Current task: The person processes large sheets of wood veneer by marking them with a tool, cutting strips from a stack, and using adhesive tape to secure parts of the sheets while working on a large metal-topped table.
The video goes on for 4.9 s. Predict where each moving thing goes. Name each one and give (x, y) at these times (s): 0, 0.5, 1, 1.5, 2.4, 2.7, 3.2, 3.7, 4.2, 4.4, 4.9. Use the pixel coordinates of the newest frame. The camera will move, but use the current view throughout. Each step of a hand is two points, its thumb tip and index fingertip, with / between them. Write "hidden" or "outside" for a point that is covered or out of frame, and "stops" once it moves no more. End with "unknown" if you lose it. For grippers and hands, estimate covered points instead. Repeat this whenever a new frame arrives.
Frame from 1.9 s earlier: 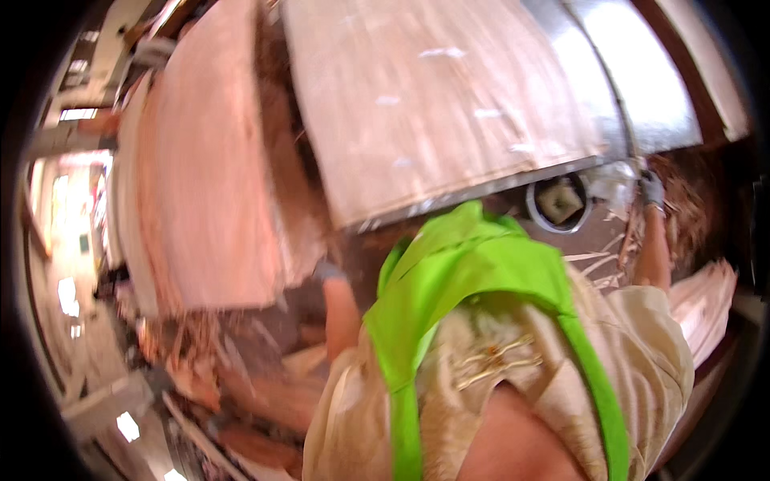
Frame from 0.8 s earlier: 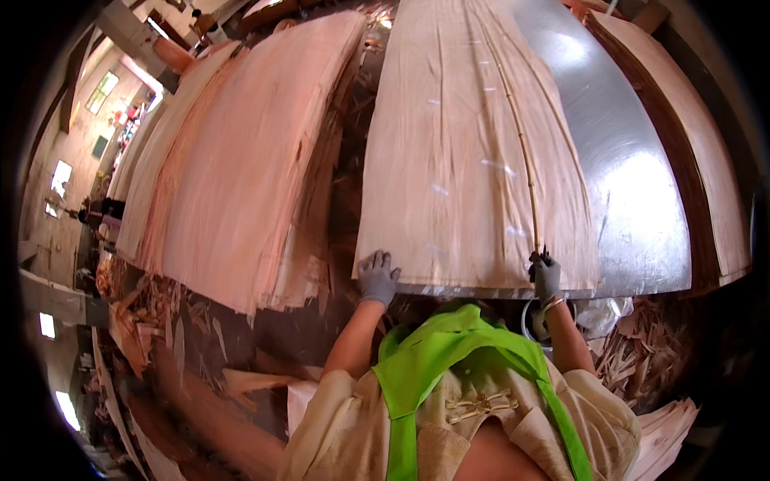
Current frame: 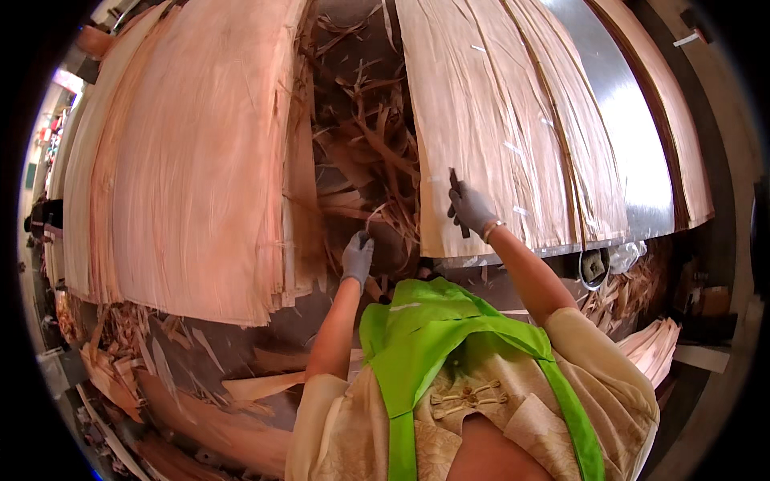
small dark knife: (455, 184) (439, 173) (441, 144) (430, 120) (438, 170) (441, 206) (467, 245) (492, 286) (474, 240) (476, 188) (414, 67)
long narrow veneer strip: hidden hidden hidden (421, 102) (428, 133) (426, 131) (424, 136) (420, 151) (412, 118) (405, 114) (404, 96)
left hand: (369, 240)/(364, 231) (412, 141)/(398, 133) (425, 110)/(424, 116) (431, 108)/(429, 112) (439, 157)/(431, 162) (438, 156)/(433, 156) (436, 152)/(433, 153) (431, 183)/(433, 183) (381, 179)/(378, 179) (382, 164)/(373, 142) (395, 115)/(393, 118)
right hand: (450, 192)/(452, 195) (439, 185)/(444, 183) (440, 153)/(446, 156) (433, 132)/(438, 135) (442, 183)/(449, 185) (444, 217)/(449, 219) (456, 320)/(461, 317) (484, 288)/(490, 285) (467, 243)/(473, 248) (472, 187)/(474, 190) (424, 67)/(421, 53)

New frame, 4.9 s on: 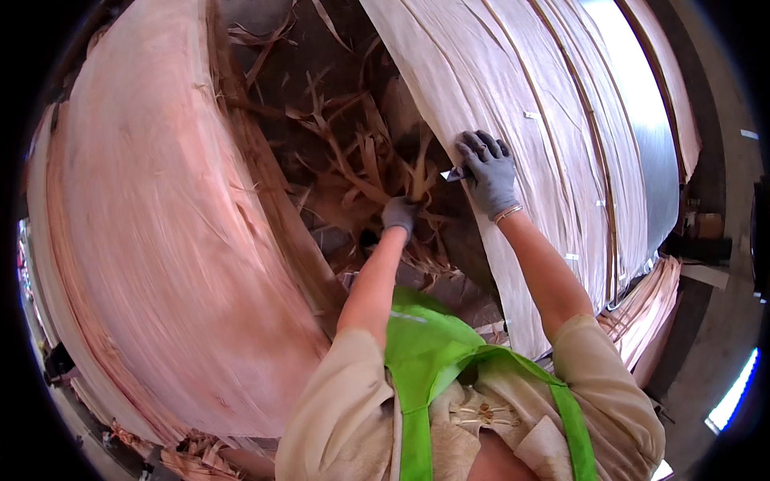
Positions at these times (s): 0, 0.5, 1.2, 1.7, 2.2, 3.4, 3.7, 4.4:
long bamboo stick: (592, 126) (592, 126) (592, 126) (577, 93) (564, 133) (291, 410) (281, 428) (227, 410)
small dark knife: (456, 174) (462, 182) (466, 177) (606, 284) (595, 298) (411, 442) (370, 458) (342, 394)
salmon-pink veneer sheet: (162, 234) (162, 234) (162, 234) (162, 234) (162, 234) (162, 234) (162, 234) (203, 370)
left hand: (418, 205)/(413, 202) (404, 95)/(403, 94) (426, 239)/(419, 215) (418, 313)/(415, 298) (429, 346)/(425, 334) (380, 458)/(378, 448) (352, 462)/(347, 455) (307, 468)/(306, 465)
right hand: (468, 170)/(462, 148) (464, 175)/(459, 150) (479, 180)/(484, 159) (609, 291)/(614, 286) (593, 301)/(595, 295) (396, 446)/(398, 444) (372, 460)/(375, 457) (343, 401)/(351, 395)

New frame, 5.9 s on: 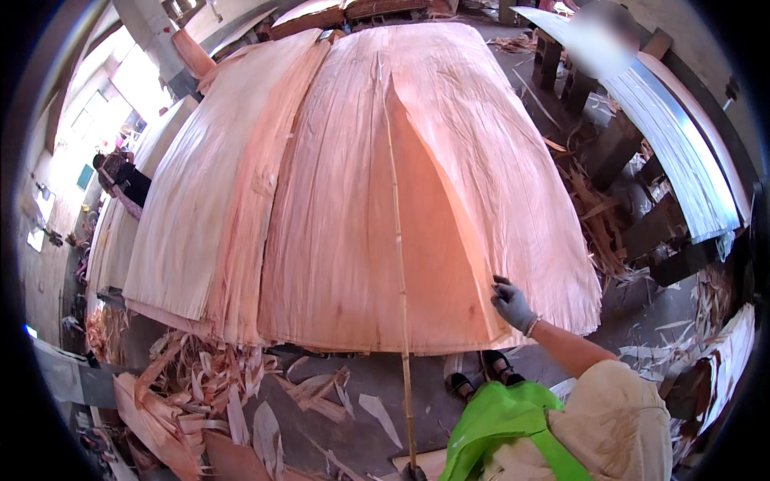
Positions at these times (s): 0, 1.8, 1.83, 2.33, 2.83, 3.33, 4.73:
long bamboo stick: (401, 265) (692, 356) (696, 357) (737, 308) (748, 274) hidden hidden
small dark knife: (498, 280) (692, 304) (696, 303) (735, 255) (748, 230) (744, 225) (731, 236)
salmon-pink veneer sheet: (451, 204) (644, 230) (648, 230) (699, 190) (726, 181) (727, 183) (712, 163)
left hand: (414, 460)/(406, 454) (588, 344)/(590, 350) (590, 340)/(593, 346) (652, 253)/(659, 259) (707, 223)/(703, 225) (716, 225)/(712, 227) (705, 217)/(700, 218)
right hand: (493, 298)/(489, 291) (685, 309)/(682, 304) (689, 307)/(686, 302) (732, 257)/(730, 257) (745, 232)/(742, 233) (743, 228)/(742, 227) (731, 238)/(731, 237)

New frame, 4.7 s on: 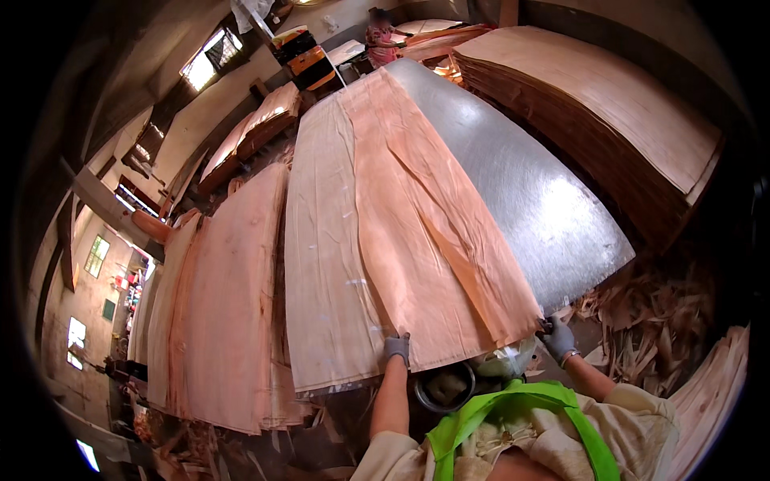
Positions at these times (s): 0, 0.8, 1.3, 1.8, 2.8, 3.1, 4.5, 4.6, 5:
small dark knife: (544, 325) hidden hidden hidden hidden hidden (562, 269) (570, 266) hidden
salmon-pink veneer sheet: (427, 216) (428, 223) (443, 212) (447, 209) (478, 214) (479, 239) (473, 207) (479, 213) (496, 213)
left hand: (409, 333)/(402, 335) (414, 330)/(403, 331) (413, 331)/(404, 334) (407, 330)/(395, 327) (435, 302)/(428, 302) (434, 316)/(431, 320) (437, 327)/(429, 335) stops
right hand: (539, 332)/(548, 323) (544, 323)/(549, 322) (566, 314)/(570, 305) (572, 288)/(579, 288) (592, 256)/(598, 258) (589, 255)/(600, 257) (562, 270)/(565, 272) (571, 268)/(573, 268) (610, 241)/(615, 236)

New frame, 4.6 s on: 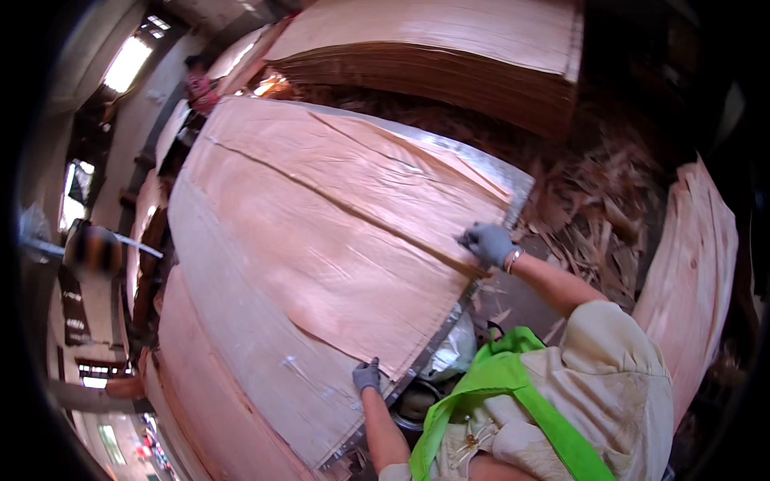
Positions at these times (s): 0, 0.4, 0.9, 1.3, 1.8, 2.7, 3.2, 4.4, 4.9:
salmon-pink veneer sheet: (349, 228) (356, 229) (350, 233) (353, 224) (357, 215) (347, 209) (344, 214) (394, 236) (378, 230)
left hand: (378, 357)/(376, 367) (374, 355)/(372, 365) (371, 367)/(370, 375) (370, 360)/(367, 367) (388, 341)/(374, 347) (377, 348)/(368, 355) (370, 345)/(361, 354) (386, 350)/(385, 355) (383, 361)/(383, 367)
right hand: (467, 241)/(469, 239) (499, 183)/(503, 173) (505, 182)/(514, 179) (510, 173)/(510, 169) (515, 176)/(516, 174) (510, 175)/(510, 171) (511, 173)/(510, 168) (519, 164)/(523, 163) (519, 174)/(524, 175)

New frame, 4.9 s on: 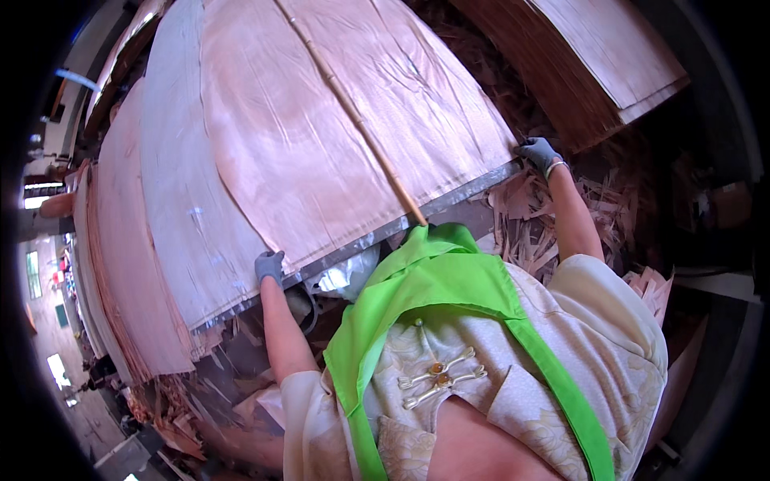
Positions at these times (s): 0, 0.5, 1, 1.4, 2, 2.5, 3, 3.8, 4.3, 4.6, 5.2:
long bamboo stick: (343, 96) (343, 96) (343, 96) (343, 96) (295, 50) (319, 31) stops
small dark knife: hidden hidden (437, 168) (412, 170) (417, 173) (409, 177) (276, 274) (244, 263) (264, 267) (259, 265) (165, 156)
salmon-pink veneer sheet: (343, 114) (329, 100) (325, 85) (306, 64) stops
left hand: (282, 250)/(279, 255) (280, 255)/(273, 259) (288, 250)/(284, 235) (289, 249)/(285, 236) (303, 213)/(284, 196) (280, 253)/(262, 238) (320, 374)/(317, 369) (201, 362)/(200, 357) (193, 351)/(196, 349) (160, 303)/(163, 301) (138, 220)/(143, 219)
right hand: (514, 150)/(518, 154) (505, 148)/(512, 150) (430, 173)/(436, 164) (405, 179)/(412, 174) (416, 177)/(423, 173) (405, 184)/(415, 180) (281, 282)/(278, 277) (241, 262)/(244, 271) (261, 266)/(263, 275) (256, 272)/(264, 273) (164, 162)/(167, 156)

